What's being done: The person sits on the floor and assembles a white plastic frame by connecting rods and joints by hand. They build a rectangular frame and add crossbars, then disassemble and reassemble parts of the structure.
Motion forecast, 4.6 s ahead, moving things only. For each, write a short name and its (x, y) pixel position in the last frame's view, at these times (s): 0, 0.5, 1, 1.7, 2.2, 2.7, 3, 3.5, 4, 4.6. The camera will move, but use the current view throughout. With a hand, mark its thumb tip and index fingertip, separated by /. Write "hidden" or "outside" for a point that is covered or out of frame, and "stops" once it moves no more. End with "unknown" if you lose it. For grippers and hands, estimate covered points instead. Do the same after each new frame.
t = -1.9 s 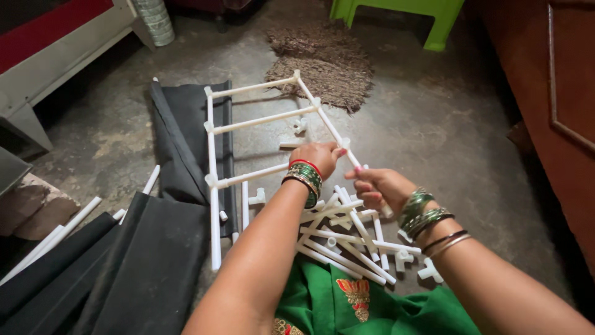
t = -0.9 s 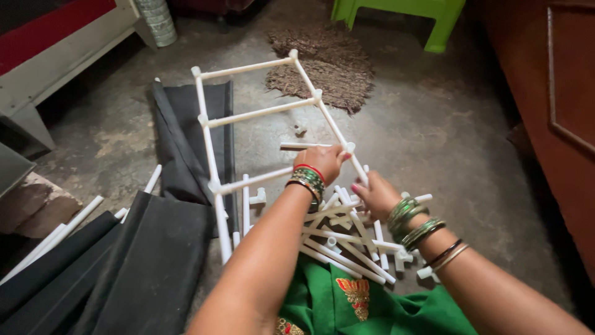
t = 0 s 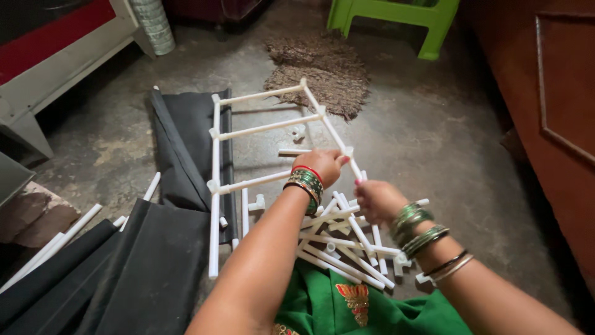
white plastic rod frame: (270, 126) (245, 123) (279, 126) (309, 132) (306, 133) (307, 135) (306, 132) (290, 133) (292, 131) (295, 131)
short white plastic rod: (368, 191) (361, 196) (349, 196) hidden hidden hidden hidden hidden hidden hidden
short white plastic rod: (215, 234) (209, 228) (263, 227) (341, 225) (345, 244) (344, 231) (352, 238) (350, 226) (336, 222) (334, 225)
long white plastic rod: (261, 95) (230, 93) (239, 94) (254, 98) (268, 92) (267, 106) (272, 91) (243, 96) (249, 103) (256, 103)
white plastic connector joint: (217, 99) (186, 105) (209, 134) (215, 97) (231, 81) (229, 113) (235, 73) (206, 87) (210, 106) (216, 108)
white plastic connector joint: (303, 84) (272, 75) (266, 53) (291, 94) (305, 98) (304, 94) (305, 102) (278, 98) (289, 94) (295, 92)
left hand: (348, 157)/(342, 159) (329, 137)/(325, 139) (363, 135)/(368, 121) (316, 136)/(311, 126) (298, 163)/(307, 167) (306, 176)/(310, 182) (302, 151)/(309, 159) (300, 159)/(303, 163) (290, 164)/(292, 166) (287, 163)/(291, 168)
right hand: (360, 184)/(357, 190) (356, 199)/(364, 195) (319, 235)/(314, 227) (324, 214)/(314, 217) (324, 211)/(323, 226) (326, 213)/(333, 234) (342, 209)/(327, 221) (335, 215)/(346, 217) (328, 223)/(338, 228) (330, 223)/(327, 234)

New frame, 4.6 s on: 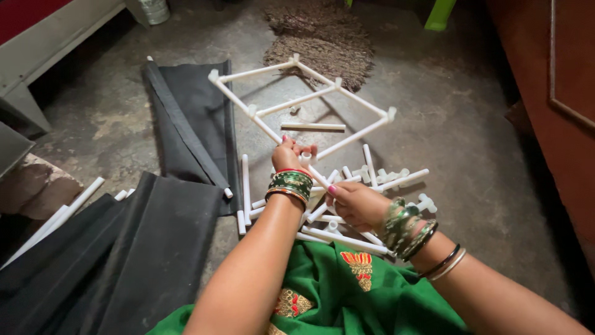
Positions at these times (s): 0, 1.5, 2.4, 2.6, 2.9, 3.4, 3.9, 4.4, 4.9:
white plastic rod frame: (296, 101) (296, 102) (294, 104) (294, 102) (295, 101) (282, 104) (275, 105) (279, 100) (276, 105)
long white plastic rod: (255, 72) (252, 75) (250, 72) (249, 70) (248, 69) (230, 70) (224, 81) (229, 74) (229, 80)
white plastic connector joint: (214, 76) (213, 84) (209, 77) (209, 69) (209, 72) (190, 67) (185, 90) (189, 82) (189, 87)
white plastic connector joint: (296, 60) (291, 61) (288, 62) (287, 64) (287, 59) (267, 66) (261, 65) (266, 60) (266, 66)
right hand: (331, 191)/(327, 203) (332, 185)/(341, 197) (340, 198)/(348, 200) (332, 197)/(341, 202) (331, 188)/(332, 204) (346, 189)/(337, 200) (338, 196)/(350, 196) (340, 186)/(334, 198) (329, 193)/(335, 200)

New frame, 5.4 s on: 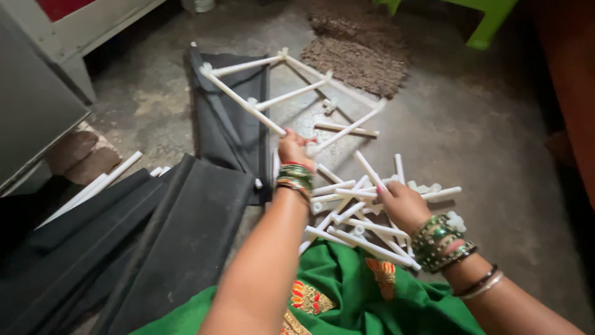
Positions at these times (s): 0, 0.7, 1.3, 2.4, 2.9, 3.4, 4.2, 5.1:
white plastic rod frame: (291, 94) (329, 115) (339, 109) (347, 126) (346, 134) (340, 141) (354, 138) (379, 129)
short white plastic rod: (380, 185) (382, 239) stops
long white plastic rod: (244, 65) (272, 95) (279, 93) (274, 120) (263, 120) (261, 125) (275, 115) (305, 105)
white plastic connector joint: (206, 70) (237, 110) (245, 109) (243, 144) (236, 138) (234, 144) (248, 123) (277, 117)
white plastic connector joint: (284, 54) (304, 74) (311, 71) (298, 90) (285, 98) (283, 100) (296, 101) (329, 88)
left hand: (287, 126)/(295, 133) (330, 145)/(319, 151) (364, 167)/(378, 151) (404, 182)/(398, 175) (421, 186)/(426, 178) (416, 189)/(417, 186) (416, 182)/(402, 178) (360, 146)/(351, 126)
right hand: (379, 187)/(381, 195) (378, 162)/(370, 160) (408, 137)/(401, 146) (442, 146)/(434, 161) (459, 170)/(438, 168) (422, 177)/(422, 177) (441, 176)/(436, 176) (460, 174)/(459, 174)

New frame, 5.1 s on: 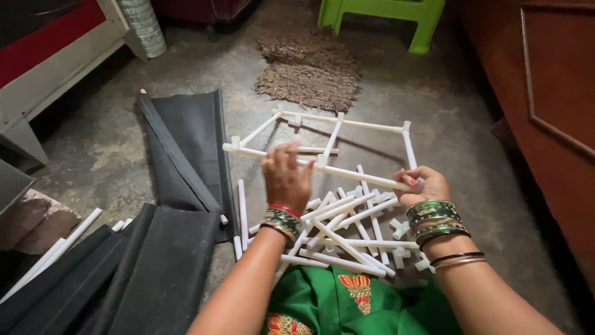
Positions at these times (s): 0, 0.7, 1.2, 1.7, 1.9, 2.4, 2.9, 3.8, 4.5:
white plastic rod frame: (332, 141) (397, 162) (412, 152) (389, 149) (369, 146) (381, 149) (382, 154) (398, 170) (399, 169)
long white plastic rod: (258, 129) (318, 155) (346, 158) (338, 166) (328, 173) (341, 183) (353, 194) (360, 211) (361, 223)
white plastic connector joint: (233, 145) (329, 177) (379, 192) (392, 208) (389, 207) (398, 222) (411, 229) hidden hidden
white plastic connector joint: (279, 111) (309, 132) (317, 123) (296, 128) (277, 138) (287, 149) (297, 157) (322, 185) (328, 179)
left hand: (311, 162)/(299, 145) (324, 160)/(318, 160) (375, 180)/(385, 189) (390, 200)/(398, 201) (387, 196)/(392, 196) (392, 208)/(395, 216) (309, 162)/(291, 171) (325, 169)/(335, 171) (321, 179)/(329, 177)
right hand: (410, 172)/(411, 172) (447, 173)/(444, 194) (411, 182)/(398, 186) (413, 190)/(407, 196) (404, 182)/(401, 188) (422, 182)/(418, 191) (419, 191)/(410, 194) (332, 149)/(328, 160) (332, 155)/(332, 157)

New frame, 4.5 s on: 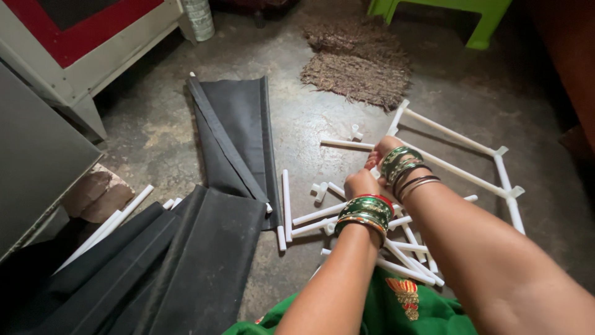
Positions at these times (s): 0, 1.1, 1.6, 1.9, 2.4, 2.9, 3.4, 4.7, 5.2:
white plastic rod frame: (456, 170) (448, 170) (498, 150) (462, 170) (450, 179) stops
long white plastic rod: (404, 223) (403, 226) (428, 224) (383, 201) (334, 174) (355, 148) (347, 156) (361, 139) (366, 137)
white plastic connector joint: hidden hidden (480, 272) (444, 235) (400, 196) (401, 215) hidden (421, 206) (406, 207)
white plastic connector joint: (375, 174) (375, 182) (379, 178) (319, 166) (274, 155) (319, 96) (314, 111) (315, 82) (337, 79)
left hand: (367, 173)/(375, 172) (372, 166)/(366, 175) (365, 169)/(362, 172) (309, 159)/(314, 163) (260, 149)/(270, 152) (370, 142)/(372, 145) (364, 144)/(367, 156) (383, 142)/(370, 142) (384, 147)/(375, 145)
right hand: (378, 150)/(378, 151) (381, 149)/(385, 155) (444, 122)/(447, 131) (393, 145)/(389, 156) (384, 174)/(386, 187) (392, 205)/(386, 213) (382, 208)/(391, 210) (398, 195)/(399, 198) (408, 201)/(405, 200)

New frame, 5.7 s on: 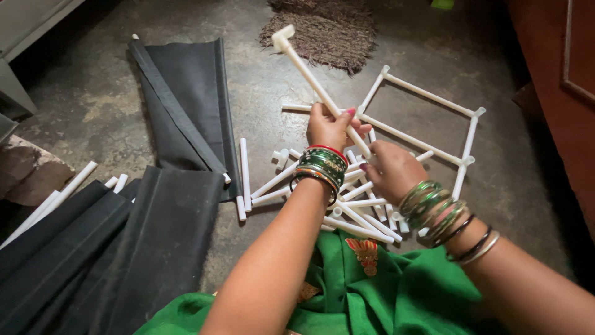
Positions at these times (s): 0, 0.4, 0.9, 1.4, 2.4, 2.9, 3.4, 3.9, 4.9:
long white plastic rod: (327, 100) (337, 100) (313, 99) (379, 142) (340, 148) (334, 141) (341, 145) (336, 153) hidden
white plastic connector joint: (375, 165) (380, 171) (380, 177) (379, 190) stops
white plastic connector joint: (282, 37) (298, 30) (265, 40) (442, 124) (419, 152) (411, 148) (421, 144) (428, 137) hidden
left hand: (349, 110)/(339, 106) (359, 113)/(348, 108) (340, 110)/(327, 108) (350, 159)/(354, 149) (358, 151)/(356, 150) (360, 145)/(354, 140) (365, 148)/(358, 146) (358, 143)/(353, 155) (349, 166)/(340, 159)
right hand: (360, 167)/(369, 160) (370, 163)/(367, 163) (373, 164)/(368, 169) (444, 113)/(426, 126) (417, 134)/(409, 139) (420, 128)/(399, 139) (416, 136)/(408, 138) (407, 141)/(407, 126) (435, 171)/(450, 170)

